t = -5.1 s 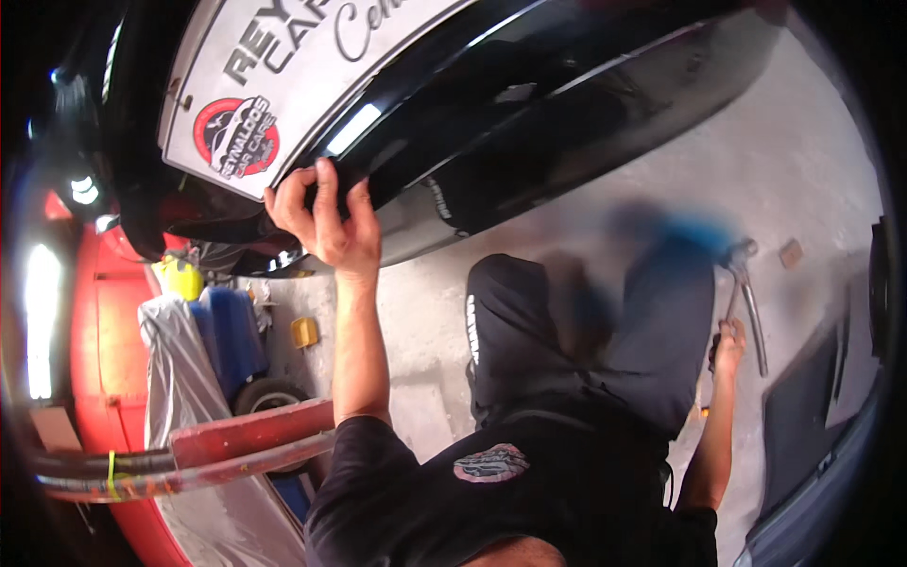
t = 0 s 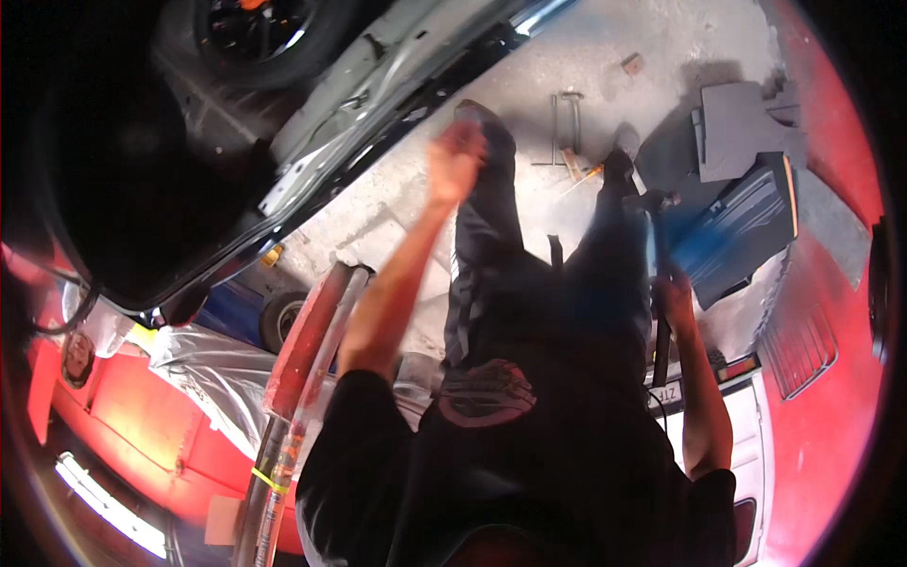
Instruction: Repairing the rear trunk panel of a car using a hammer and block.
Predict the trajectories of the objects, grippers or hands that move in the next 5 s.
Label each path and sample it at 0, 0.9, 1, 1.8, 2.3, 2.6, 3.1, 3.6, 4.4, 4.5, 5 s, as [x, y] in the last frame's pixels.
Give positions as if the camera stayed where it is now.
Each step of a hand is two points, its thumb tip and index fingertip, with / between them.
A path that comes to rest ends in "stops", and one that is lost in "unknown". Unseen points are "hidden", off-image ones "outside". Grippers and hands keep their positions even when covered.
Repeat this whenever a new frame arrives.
large ball-peen hammer: [660, 276] [653, 201] [690, 214] [526, 97] outside outside [299, 0] outside outside outside hidden
wooden block: [572, 164] [543, 173] [614, 189] [351, 69] [354, 74] [345, 76] [351, 70] [361, 73] [359, 75] [359, 74] [361, 66]
left hand: [470, 137]/[473, 133] [525, 161]/[528, 156] [592, 179]/[588, 170] [346, 69]/[335, 55] [338, 78]/[330, 63] [330, 79]/[325, 67] [337, 78]/[329, 64] [343, 77]/[336, 66] stops
right hand: [656, 277]/[653, 269] [661, 225]/[656, 213] [677, 226]/[674, 218] [538, 156]/[539, 124] [294, 9]/outside [317, 2]/outside [283, 9]/outside outside outside outside unknown

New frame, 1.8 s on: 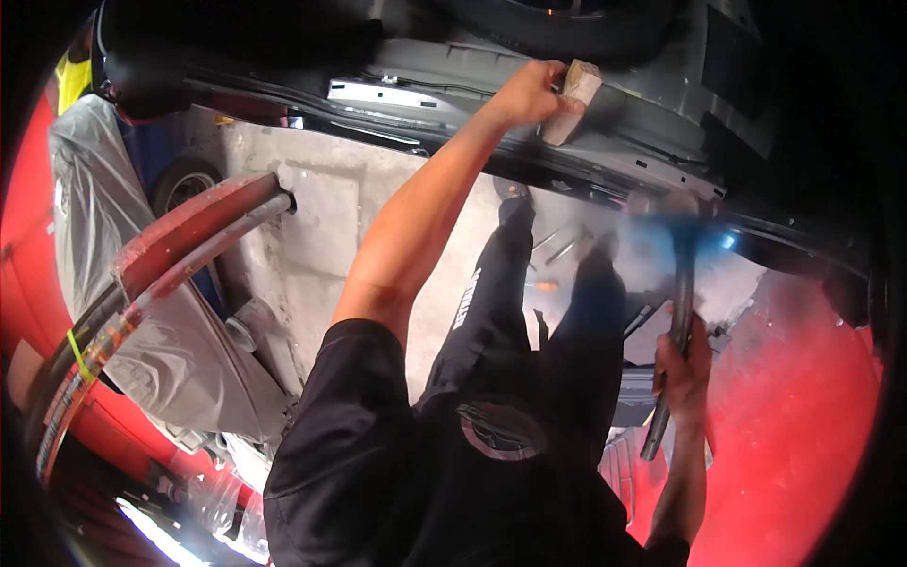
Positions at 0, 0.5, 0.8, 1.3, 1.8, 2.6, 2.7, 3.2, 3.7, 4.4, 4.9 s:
large ball-peen hammer: [683, 305] [705, 111] [715, 131] [699, 103] [728, 42] [743, 10] [719, 26] hidden [728, 67] [748, 27] [719, 98]
left hand: [582, 106]/[576, 79] [578, 108]/[571, 80] [571, 99]/[561, 74] [576, 106]/[567, 79] [575, 108]/[563, 83] [570, 107]/[558, 85] [570, 106]/[560, 86] [575, 105]/[562, 82] [584, 90]/[570, 73] [572, 108]/[563, 85] [572, 111]/[564, 86]
right hand: [662, 340]/[668, 316] [696, 103]/[690, 85] [708, 129]/[700, 114] [695, 91]/[687, 74] [709, 35]/[700, 33] [718, 8]/[709, 1] [702, 30]/[698, 23] unknown

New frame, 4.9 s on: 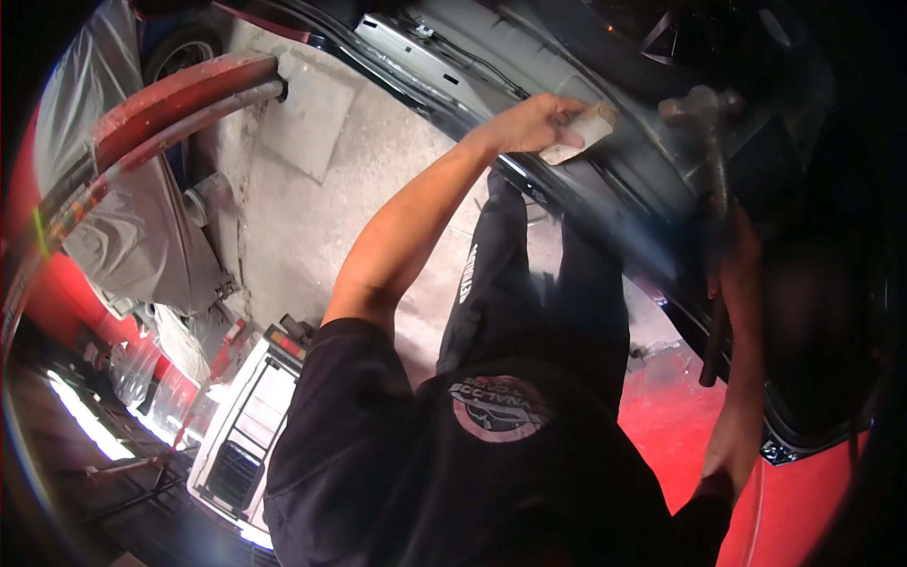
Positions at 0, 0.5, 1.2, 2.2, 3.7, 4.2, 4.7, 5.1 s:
large ball-peen hammer: [720, 213] [691, 211] [659, 279] [507, 292] [517, 257] stops
wooden block: [580, 133] [579, 136] [485, 140] [492, 279] [463, 254] stops
left hand: [582, 146]/[588, 116] [579, 147]/[587, 114] [485, 147]/[486, 119] [427, 242]/[442, 222] unknown
right hand: [714, 222]/[711, 214] [682, 223]/[685, 203] [648, 275]/[648, 259] [497, 278]/[498, 280] [451, 321]/[461, 310] [439, 328]/[450, 319] [437, 295]/[446, 286] [500, 239]/[509, 242]

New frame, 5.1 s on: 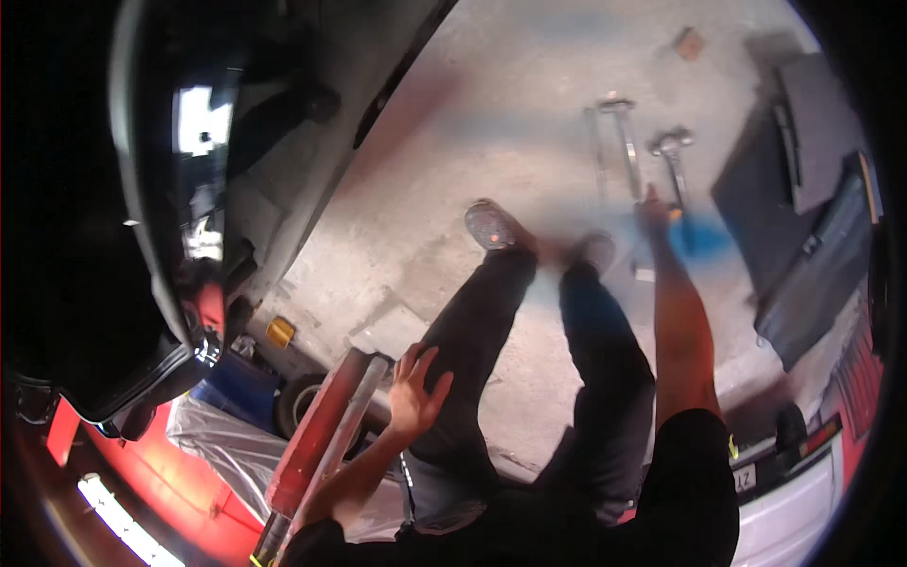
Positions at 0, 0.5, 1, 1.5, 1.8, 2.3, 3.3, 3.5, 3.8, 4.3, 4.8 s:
small metal-handled hammer: [626, 145] [624, 192] [311, 463] [171, 356] [186, 314] [176, 363] [194, 355] [196, 313] [393, 403] [643, 224] [615, 309]
left hand: [460, 376]/[445, 346] [474, 381]/[461, 358] [500, 394]/[489, 372] [468, 395]/[464, 376] [460, 396]/[458, 378] [437, 393]/[438, 377] [411, 388]/[412, 374] [391, 389]/[395, 372] [343, 388]/[350, 369] [336, 436]/[342, 415] unknown
right hand: [660, 207]/[670, 194] [618, 213]/[625, 223] [371, 515]/[341, 471] [171, 400]/[153, 351] [190, 375]/[186, 318] [180, 418]/[179, 370] [178, 401]/[186, 365] [187, 380]/[193, 342] [402, 439]/[408, 429] [662, 284]/[660, 277] [631, 378]/[626, 347]

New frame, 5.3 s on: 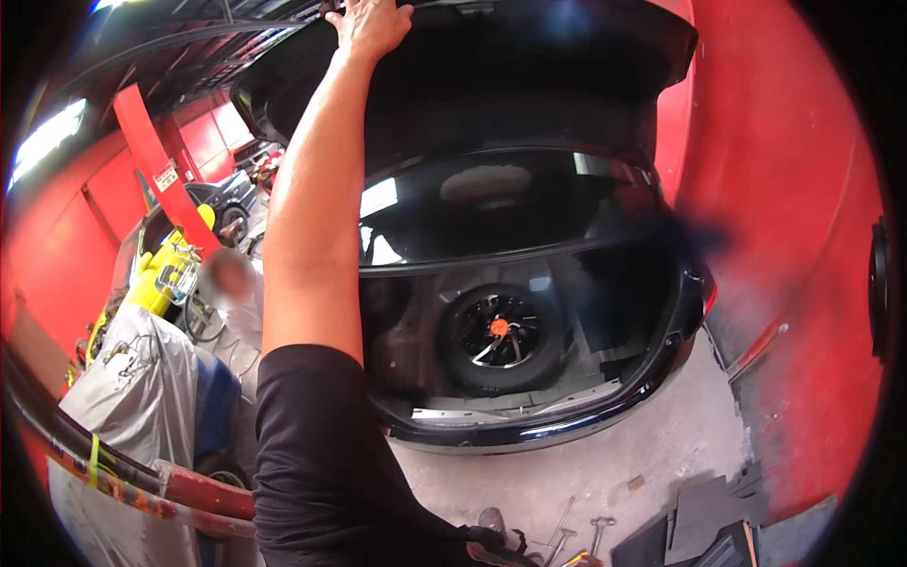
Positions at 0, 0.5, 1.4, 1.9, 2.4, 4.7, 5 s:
black car trunk lid: [475, 78] [506, 298] [495, 363] [496, 364] [496, 371] [468, 374] [473, 380]
left hand: [410, 3]/outside [395, 152]/[381, 135] [484, 487]/[482, 465] [466, 400]/[484, 407] [467, 415]/[479, 418] [486, 431]/[489, 425] [474, 402]/[482, 401]
right hand: [578, 561]/[576, 553] [578, 488]/[574, 475] [549, 371]/[542, 341] [531, 377]/[535, 342] [511, 387]/[523, 349] [503, 379]/[509, 348] [507, 377]/[505, 345]

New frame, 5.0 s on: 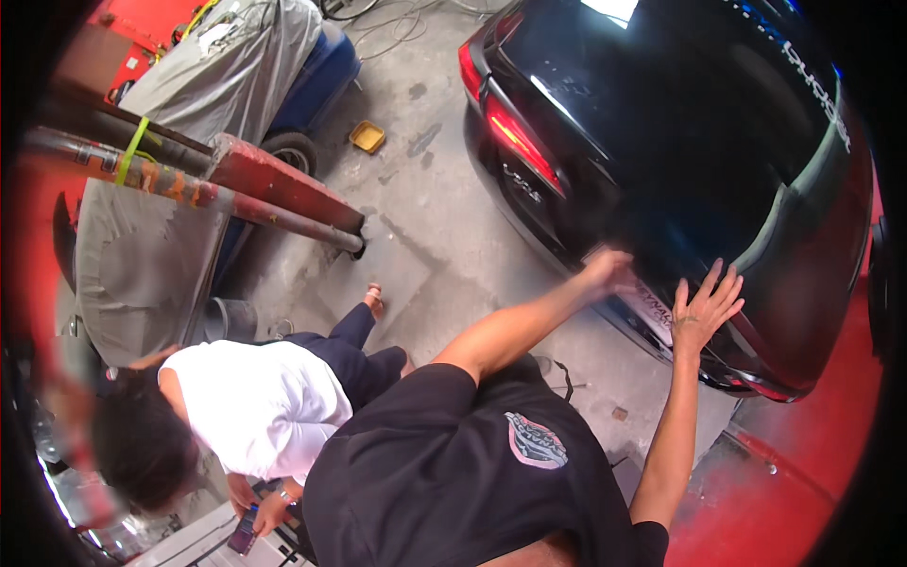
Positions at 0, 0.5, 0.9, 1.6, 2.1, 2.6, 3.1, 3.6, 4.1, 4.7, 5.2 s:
black car trunk lid: [652, 241] [636, 223] [625, 197] [629, 186] [668, 242] [708, 277] [728, 291] [736, 300] [742, 307] [739, 292] [650, 210]
left hand: [630, 256]/[631, 259] [531, 182]/[523, 181] [530, 140]/[506, 142] [524, 136]/[504, 130] [514, 131]/[512, 133] [662, 179]/[670, 163] [693, 264]/[717, 245] [692, 263]/[717, 240] [689, 257]/[717, 238] [686, 260]/[715, 244] [704, 232]/[714, 213]
right hand: [688, 278]/[721, 257] [686, 277]/[720, 255] [693, 277]/[724, 257] [685, 274]/[721, 253] [700, 292]/[740, 293] [696, 288]/[733, 288] [682, 281]/[723, 284] [687, 292]/[725, 290] [764, 328]/[786, 341] [765, 332]/[784, 341] [706, 226]/[718, 207]

